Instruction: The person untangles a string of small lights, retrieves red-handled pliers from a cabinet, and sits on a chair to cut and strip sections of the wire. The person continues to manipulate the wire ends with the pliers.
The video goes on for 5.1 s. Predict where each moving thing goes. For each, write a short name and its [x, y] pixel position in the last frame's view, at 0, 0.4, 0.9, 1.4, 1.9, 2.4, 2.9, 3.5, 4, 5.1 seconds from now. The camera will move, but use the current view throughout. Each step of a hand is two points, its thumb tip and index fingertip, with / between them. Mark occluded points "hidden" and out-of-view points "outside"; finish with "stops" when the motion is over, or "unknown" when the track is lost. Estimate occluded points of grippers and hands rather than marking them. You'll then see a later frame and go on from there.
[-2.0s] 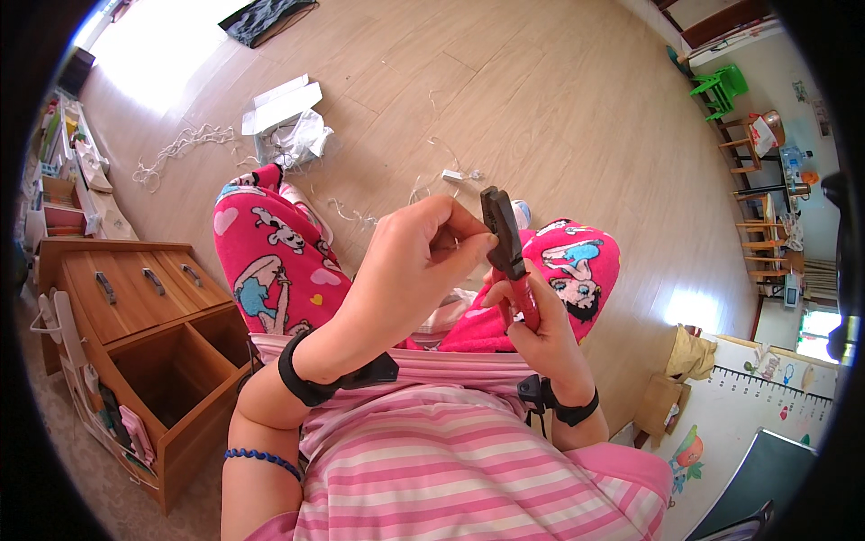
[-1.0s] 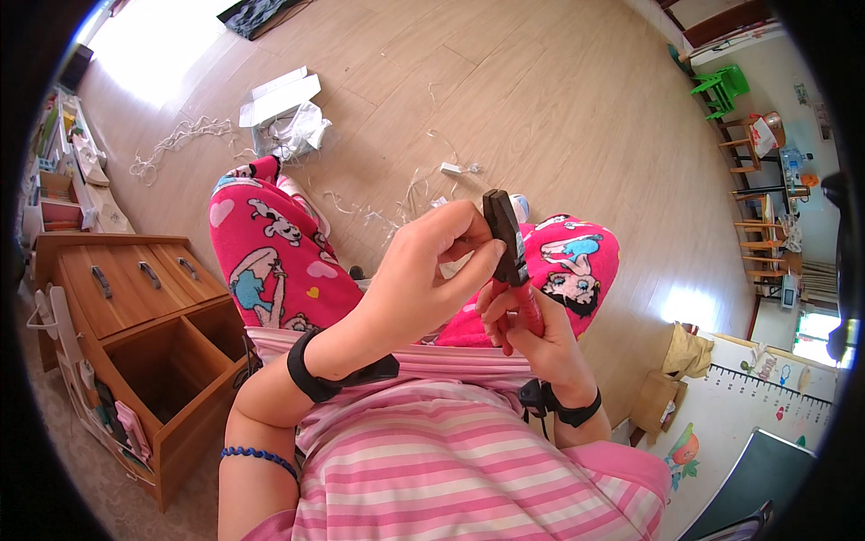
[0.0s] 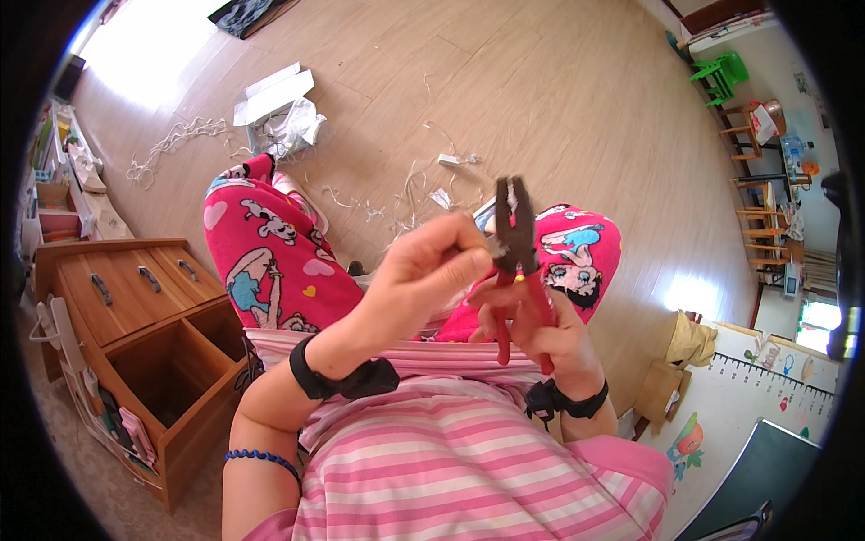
red-handled pliers: [519, 272] [527, 282] [523, 287] [526, 286] [527, 287] [510, 280] [505, 282] [507, 286] [509, 293] [516, 295]
short piece of thin white wire: [497, 253] [504, 247] [497, 251] [500, 253] [503, 255] hidden hidden [480, 262] [484, 264] [490, 264]
left hand: [491, 263]/[483, 273] [493, 259]/[485, 265] [489, 262]/[479, 263] [492, 266]/[474, 268] [497, 267]/[475, 269] [504, 281]/[466, 267] [505, 281]/[444, 280] [505, 283]/[439, 282] [504, 290]/[435, 281] [483, 272]/[480, 285]
right hand: [523, 343]/[481, 295] [532, 353]/[508, 266] [537, 348]/[497, 272] [534, 348]/[483, 302] [535, 351]/[485, 308] [510, 334]/[485, 282] [502, 342]/[469, 307] [498, 347]/[473, 298] [498, 355]/[465, 315] [519, 361]/[473, 307]

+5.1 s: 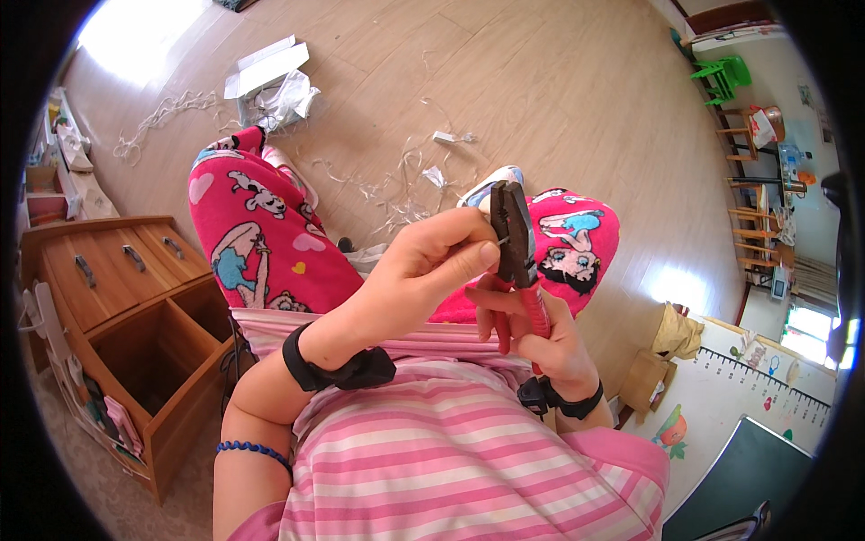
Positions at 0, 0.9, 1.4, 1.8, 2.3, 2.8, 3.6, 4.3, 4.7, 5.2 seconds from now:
red-handled pliers: [520, 277] [577, 203] [584, 214] [574, 212] [573, 215] [537, 272] [522, 283] [523, 280] [525, 281] [520, 290]
short piece of thin white wire: [500, 242] [502, 252] [498, 249] [499, 249] [498, 252] [499, 244] [501, 244] [503, 244] [503, 243] [483, 249]
left hand: [494, 250]/[488, 265] [491, 261]/[489, 263] [483, 257]/[482, 247] [487, 266]/[484, 253] [490, 259]/[486, 246] [471, 257]/[473, 246] [483, 253]/[480, 252] [483, 253]/[481, 249] [484, 262]/[478, 247] [486, 261]/[474, 258]
right hand: [521, 346]/[475, 288] [512, 253]/[512, 241] [507, 254]/[509, 246] [504, 257]/[505, 247] [510, 250]/[509, 239] [526, 325]/[505, 266] [520, 336]/[502, 264] [525, 332]/[496, 270] [526, 331]/[497, 275] [520, 339]/[491, 287]

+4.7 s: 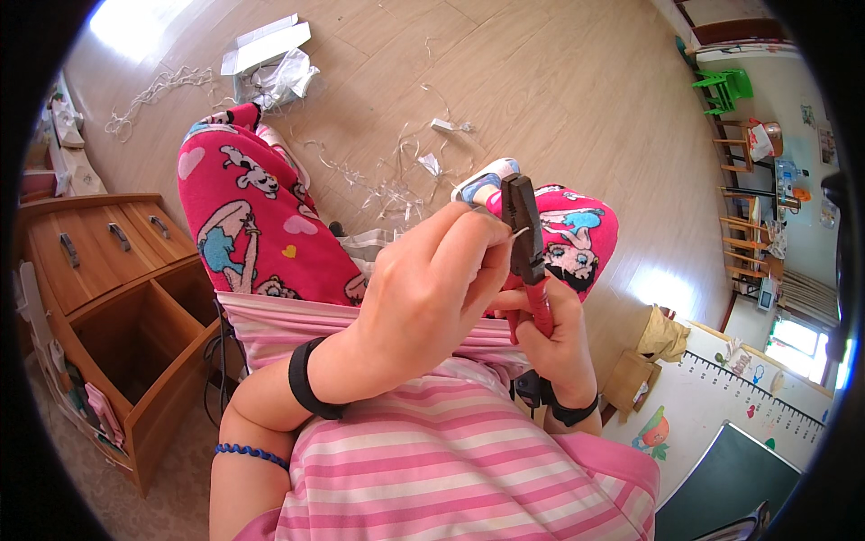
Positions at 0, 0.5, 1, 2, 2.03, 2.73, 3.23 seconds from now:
short piece of thin white wire: [518, 234] [495, 238] [486, 234] [491, 239] [491, 241] [504, 252] [500, 243]
left hand: [496, 252]/[492, 236] [497, 252]/[485, 248] [492, 249]/[492, 253] [497, 255]/[489, 261] [496, 254]/[489, 258] [498, 258]/[496, 252] [493, 260]/[489, 249]
right hand: [528, 326]/[502, 267] [522, 334]/[496, 279] [521, 341]/[493, 275] [521, 337]/[487, 276] [521, 336]/[486, 277] [533, 336]/[497, 285] [529, 337]/[496, 283]

